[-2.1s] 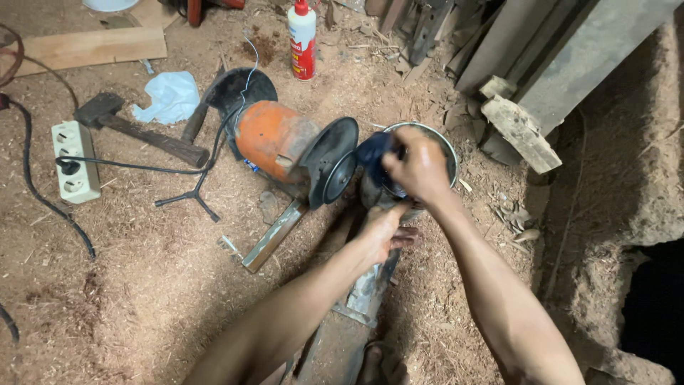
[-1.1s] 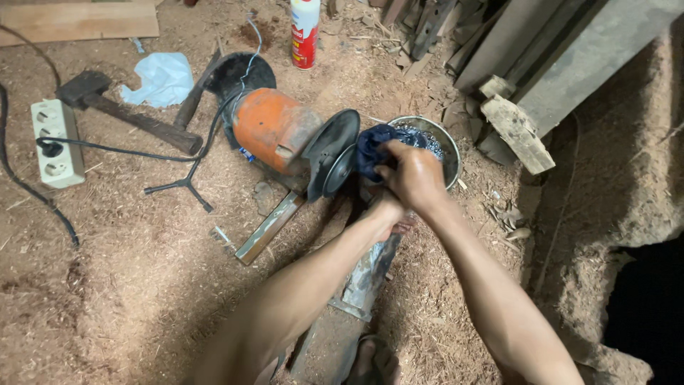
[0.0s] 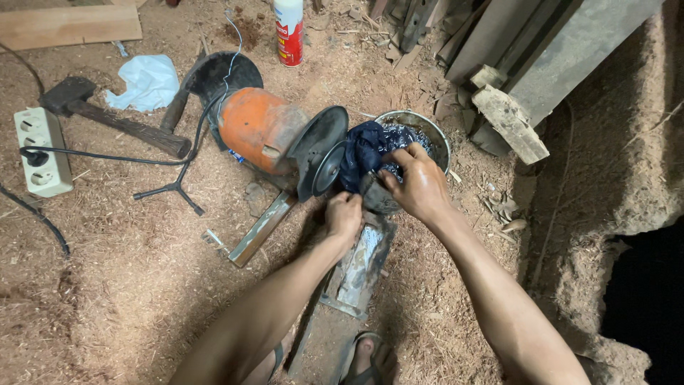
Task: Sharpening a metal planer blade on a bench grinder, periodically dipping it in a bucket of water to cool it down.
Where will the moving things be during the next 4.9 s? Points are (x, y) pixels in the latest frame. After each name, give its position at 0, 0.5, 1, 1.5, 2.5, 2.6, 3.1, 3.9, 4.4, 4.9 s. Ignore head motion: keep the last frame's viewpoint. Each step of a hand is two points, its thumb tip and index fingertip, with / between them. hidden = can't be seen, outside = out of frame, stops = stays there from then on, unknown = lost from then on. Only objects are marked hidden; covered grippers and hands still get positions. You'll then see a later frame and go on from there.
dark blue wet rag: (366, 150) (362, 148) (372, 149) (351, 163) (359, 165) (363, 162) (413, 133) (363, 150) (356, 144) (368, 150)
metal water bucket: (407, 160) (405, 166) (398, 162) (396, 161) (406, 157) (404, 156) (395, 160) (403, 156) (406, 156) (393, 163)
left hand: (358, 201)/(364, 205) (366, 230)/(362, 226) (411, 181)/(399, 192) (409, 180)/(392, 191) (396, 209)/(380, 209) (396, 210)/(380, 210) (403, 221)/(386, 216) (411, 206)/(400, 205) (402, 213)/(393, 199) (403, 214)/(378, 209)
right hand: (384, 177)/(382, 165) (369, 148)/(370, 129) (401, 143)/(397, 141) (400, 152)/(400, 149) (356, 173)/(371, 163) (367, 164)/(379, 163) (409, 134)/(414, 107) (360, 159)/(374, 150) (345, 153)/(364, 139) (397, 146)/(401, 134)

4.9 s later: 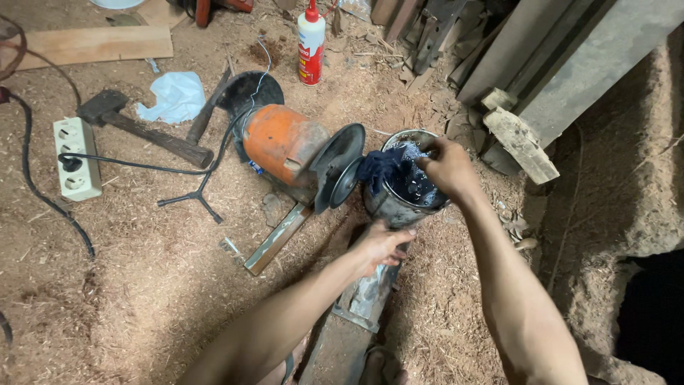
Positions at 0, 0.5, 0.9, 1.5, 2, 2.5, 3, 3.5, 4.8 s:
dark blue wet rag: (385, 168) (385, 166) (386, 170) (378, 172) (372, 176) (375, 171) (379, 166) (379, 170) (387, 174)
metal planer blade: hidden hidden hidden hidden hidden hidden hidden (369, 235) (376, 220)
metal water bucket: (408, 181) (414, 177) (413, 177) (421, 177) (431, 173) (431, 176) (429, 178) (429, 183) (425, 183)
left hand: (418, 230)/(392, 225) (378, 210)/(383, 230) (417, 189)/(404, 209) (416, 207)/(409, 211) (409, 201)/(409, 207) (414, 213)/(403, 211) (401, 234)/(392, 232) (380, 239)/(365, 234) (365, 234)/(368, 232)
right hand: (413, 164)/(416, 153) (415, 177)/(422, 179) (414, 159)/(418, 161) (377, 181)/(375, 160) (369, 187)/(370, 148) (372, 187)/(384, 152) (380, 178)/(375, 173) (372, 186)/(387, 144) (377, 240)/(372, 215)

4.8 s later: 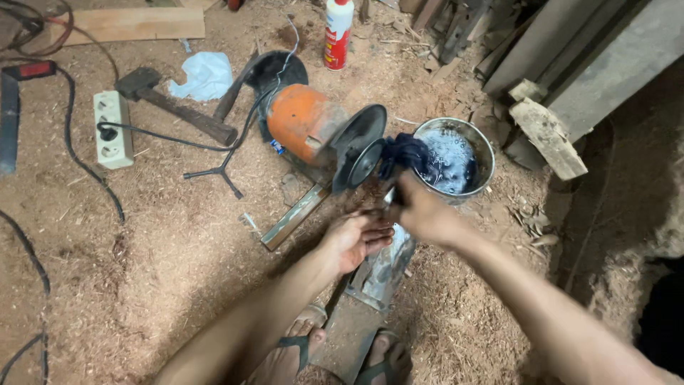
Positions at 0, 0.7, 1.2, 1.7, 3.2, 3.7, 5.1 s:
metal planer blade: (390, 196) (345, 238) (359, 237) (347, 226) (366, 226) (358, 221) (356, 192)
left hand: (378, 213)/(381, 212) (343, 245)/(342, 243) (323, 221)/(326, 227) (341, 233)/(336, 233) (349, 243)/(354, 240) (348, 239)/(346, 219) (350, 200)/(357, 210)
right hand: (391, 215)/(387, 191) (359, 238)/(360, 236) (366, 249)/(366, 249) (350, 241)/(354, 218) (376, 223)/(382, 205) (368, 217)/(372, 200) (352, 188)/(366, 181)

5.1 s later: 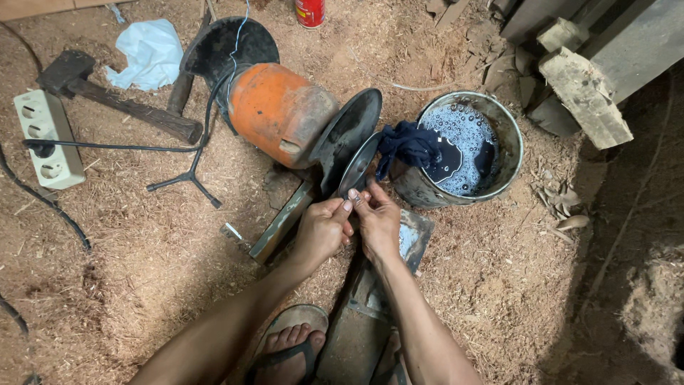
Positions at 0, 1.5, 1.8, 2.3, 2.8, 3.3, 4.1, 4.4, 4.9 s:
metal planer blade: (354, 194) (332, 219) (359, 263) (378, 255) (354, 223) (355, 232) (347, 221) (345, 221) (358, 225)
left hand: (347, 204)/(356, 214) (321, 239)/(327, 244) (332, 290)/(339, 276) (353, 288)/(362, 274) (326, 254)/(339, 231) (326, 263)/(340, 242) (330, 239)/(338, 238) (328, 233)/(335, 235) (336, 247)/(343, 239)
right hand: (348, 190)/(365, 176) (324, 228)/(338, 205) (361, 254)/(370, 219) (381, 247)/(385, 221) (358, 227)/(365, 202) (366, 223)/(366, 203) (357, 224)/(372, 206) (356, 225)/(373, 208) (363, 221)/(370, 198)

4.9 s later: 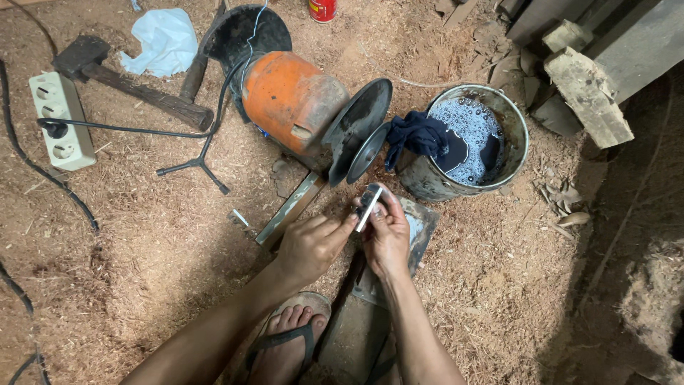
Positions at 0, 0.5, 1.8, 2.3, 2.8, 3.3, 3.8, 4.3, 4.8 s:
metal planer blade: (368, 207) (353, 203) (361, 184) (354, 188) (349, 190) (344, 194) (341, 196) (337, 199) (355, 235)
left hand: (346, 228)/(353, 220) (344, 214)/(352, 206) (355, 194)/(361, 205) (349, 199)/(355, 208) (343, 203)/(350, 210) (336, 210)/(342, 216) (332, 212)/(340, 225) (326, 218)/(336, 232) (321, 262)/(339, 252)
right hand: (373, 205)/(379, 183) (362, 201)/(370, 179) (352, 181)/(376, 163) (345, 188)/(370, 167) (342, 193)/(366, 174) (336, 200)/(362, 175) (330, 205)/(356, 176) (327, 211)/(353, 180) (360, 232)/(374, 201)

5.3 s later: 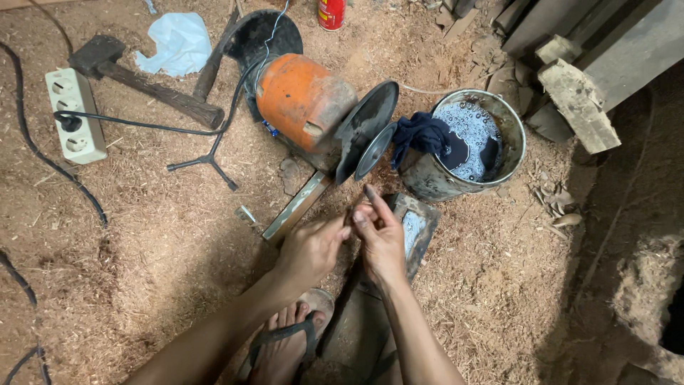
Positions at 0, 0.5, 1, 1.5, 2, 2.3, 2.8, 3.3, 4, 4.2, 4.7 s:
metal planer blade: (355, 207) (369, 181) (370, 181) (364, 182) (358, 184) (356, 186) (350, 190) (343, 216) (335, 230) (334, 228) (487, 148)
left hand: (342, 231)/(351, 222) (363, 188)/(368, 204) (364, 183)/(372, 196) (358, 189)/(365, 201) (350, 195)/(357, 204) (347, 197)/(355, 204) (340, 203)/(347, 214) (327, 237)/(333, 239) (311, 237)/(319, 255) (311, 235)/(319, 254) (288, 211)/(286, 234)
right hand: (358, 214)/(369, 188) (365, 181)/(378, 169) (365, 176)/(380, 167) (354, 178)/(374, 167) (345, 184)/(365, 169) (338, 186)/(361, 171) (338, 192)/(362, 176) (355, 223)/(365, 198) (365, 237)/(368, 226) (364, 235)/(365, 226) (499, 132)/(494, 141)

